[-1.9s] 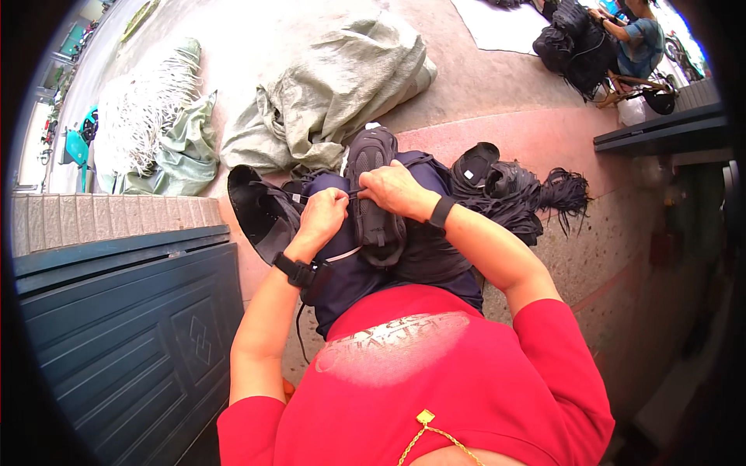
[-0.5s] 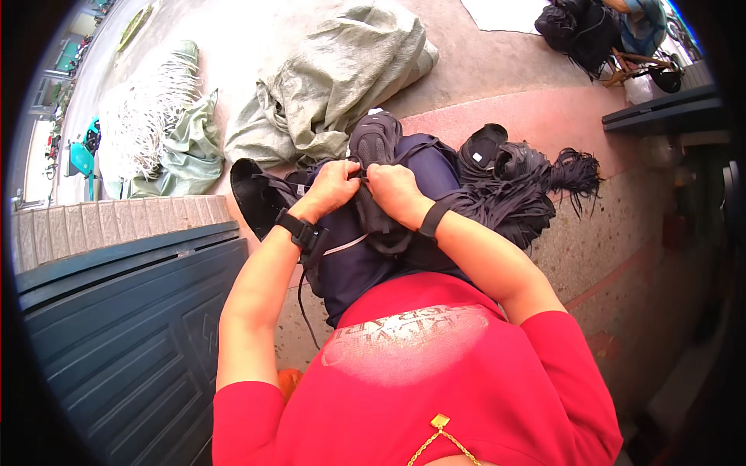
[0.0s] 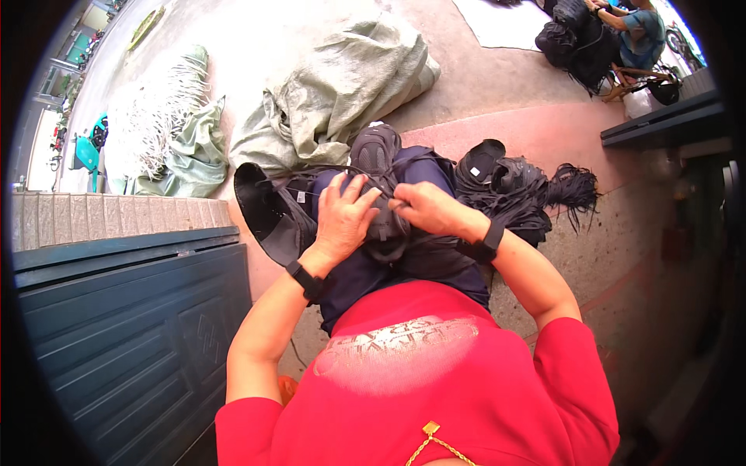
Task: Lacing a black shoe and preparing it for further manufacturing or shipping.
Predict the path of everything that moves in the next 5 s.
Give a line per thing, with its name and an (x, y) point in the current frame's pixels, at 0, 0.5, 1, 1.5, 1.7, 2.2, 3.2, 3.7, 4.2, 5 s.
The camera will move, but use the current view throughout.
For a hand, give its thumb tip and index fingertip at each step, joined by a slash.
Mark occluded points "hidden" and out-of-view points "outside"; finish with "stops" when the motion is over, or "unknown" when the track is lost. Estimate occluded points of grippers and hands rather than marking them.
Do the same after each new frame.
black shoe upper: (380, 192) (378, 194) (378, 194) (378, 194) (378, 194) (378, 194) (378, 194) (378, 194) (398, 195) (378, 196)
black shoelace: (380, 186) (385, 173) (374, 169) (371, 176) (365, 173) (362, 171) (403, 163) (387, 168) (421, 159) (402, 171)
left hand: (373, 201)/(369, 185) (375, 180)/(378, 180) (368, 170)/(367, 165) (363, 173)/(359, 168) (337, 162)/(337, 157) (363, 178)/(361, 168) (335, 149)/(335, 141) (315, 150)/(313, 134) (370, 158)/(375, 144) (385, 160)/(385, 156)
right hand: (395, 207)/(404, 203) (411, 145)/(406, 162) (374, 160)/(368, 160) (372, 166)/(368, 159) (374, 162)/(372, 156) (365, 170)/(358, 164) (546, 130)/(534, 111) (687, 171)/(685, 160) (699, 143)/(697, 135) (697, 117)/(694, 109)

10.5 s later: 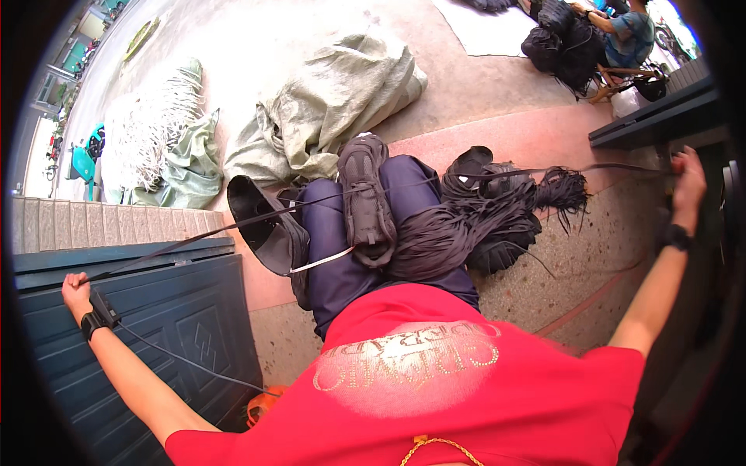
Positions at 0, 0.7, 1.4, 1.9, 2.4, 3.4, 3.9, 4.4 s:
black shoe upper: (367, 199) (371, 199) (372, 199) (372, 200) (372, 199) (415, 196) (366, 201) (369, 197)
black shoelace: (365, 190) (367, 186) (366, 189) (367, 191) (370, 191) (421, 180) (366, 189) (353, 187)
left hand: (67, 268)/(68, 277) (327, 168)/(331, 163) (345, 195)/(343, 197) (355, 199)/(346, 193) (355, 201)/(351, 193) (431, 170)/(430, 164) (335, 187)/(338, 180) (342, 190)/(343, 187)
right hand: (686, 154)/(684, 147) (393, 191)/(393, 187) (387, 192)/(393, 188) (384, 198)/(395, 195) (388, 199)/(388, 193) unknown

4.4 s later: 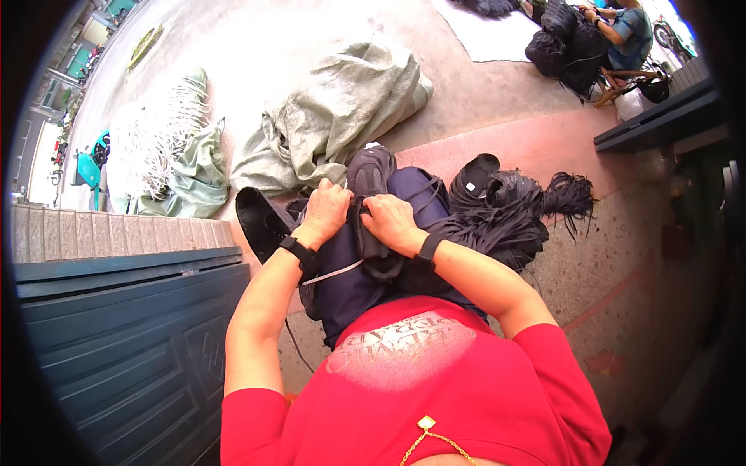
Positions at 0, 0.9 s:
left hand: (347, 201)/(348, 198) (334, 208)/(333, 207)
right hand: (364, 216)/(369, 211) (393, 221)/(400, 231)

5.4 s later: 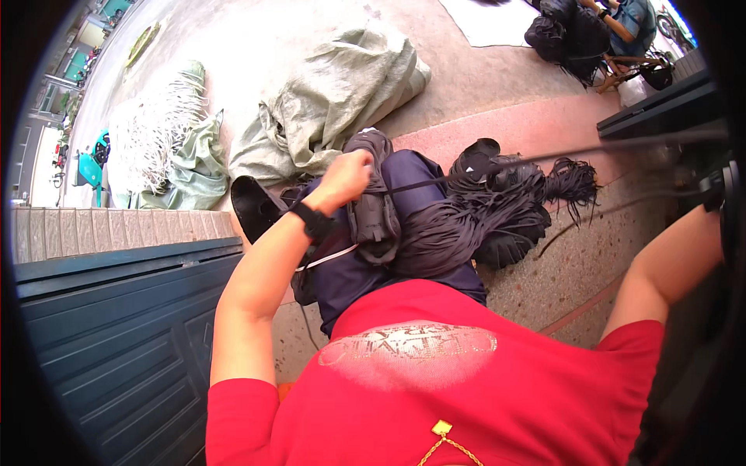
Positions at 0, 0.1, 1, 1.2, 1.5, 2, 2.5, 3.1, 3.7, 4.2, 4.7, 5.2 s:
black shoelace: (387, 191) (372, 190) (345, 194) (359, 189) (379, 190) (367, 189) (369, 198) (366, 192) (366, 192) (367, 191) stops
left hand: (371, 170)/(371, 161) (348, 179)/(349, 170) (344, 189)/(344, 191) (335, 186)/(335, 189) (356, 178)/(356, 174) (233, 136)/(230, 150) (213, 173)/(212, 180) (340, 214)/(345, 215) (340, 210)/(338, 207) (343, 203)/(341, 205) (355, 210)/(342, 203) (359, 202)/(351, 194)

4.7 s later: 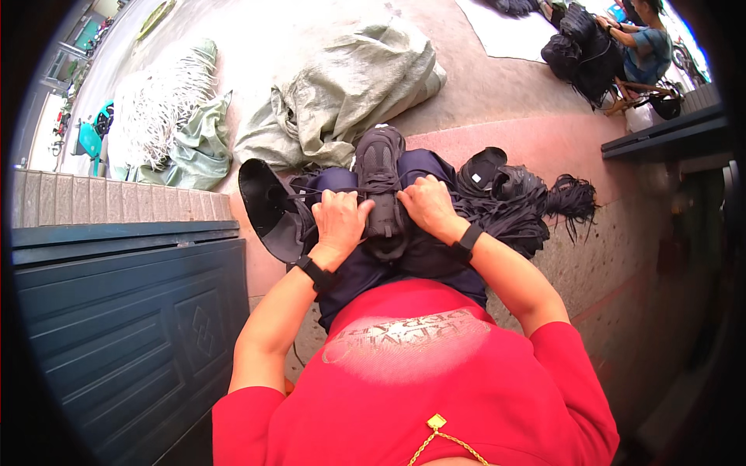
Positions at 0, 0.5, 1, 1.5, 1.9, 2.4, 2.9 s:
black shoelace: (380, 186) (385, 190) (388, 179) (401, 191) (398, 187) (384, 181) (385, 185)
left hand: (367, 203)/(354, 195) (372, 195)/(364, 187) (383, 167)/(377, 164) (382, 173)/(382, 168) (380, 189)/(386, 179) (375, 174)/(365, 177) (364, 177)/(365, 170)

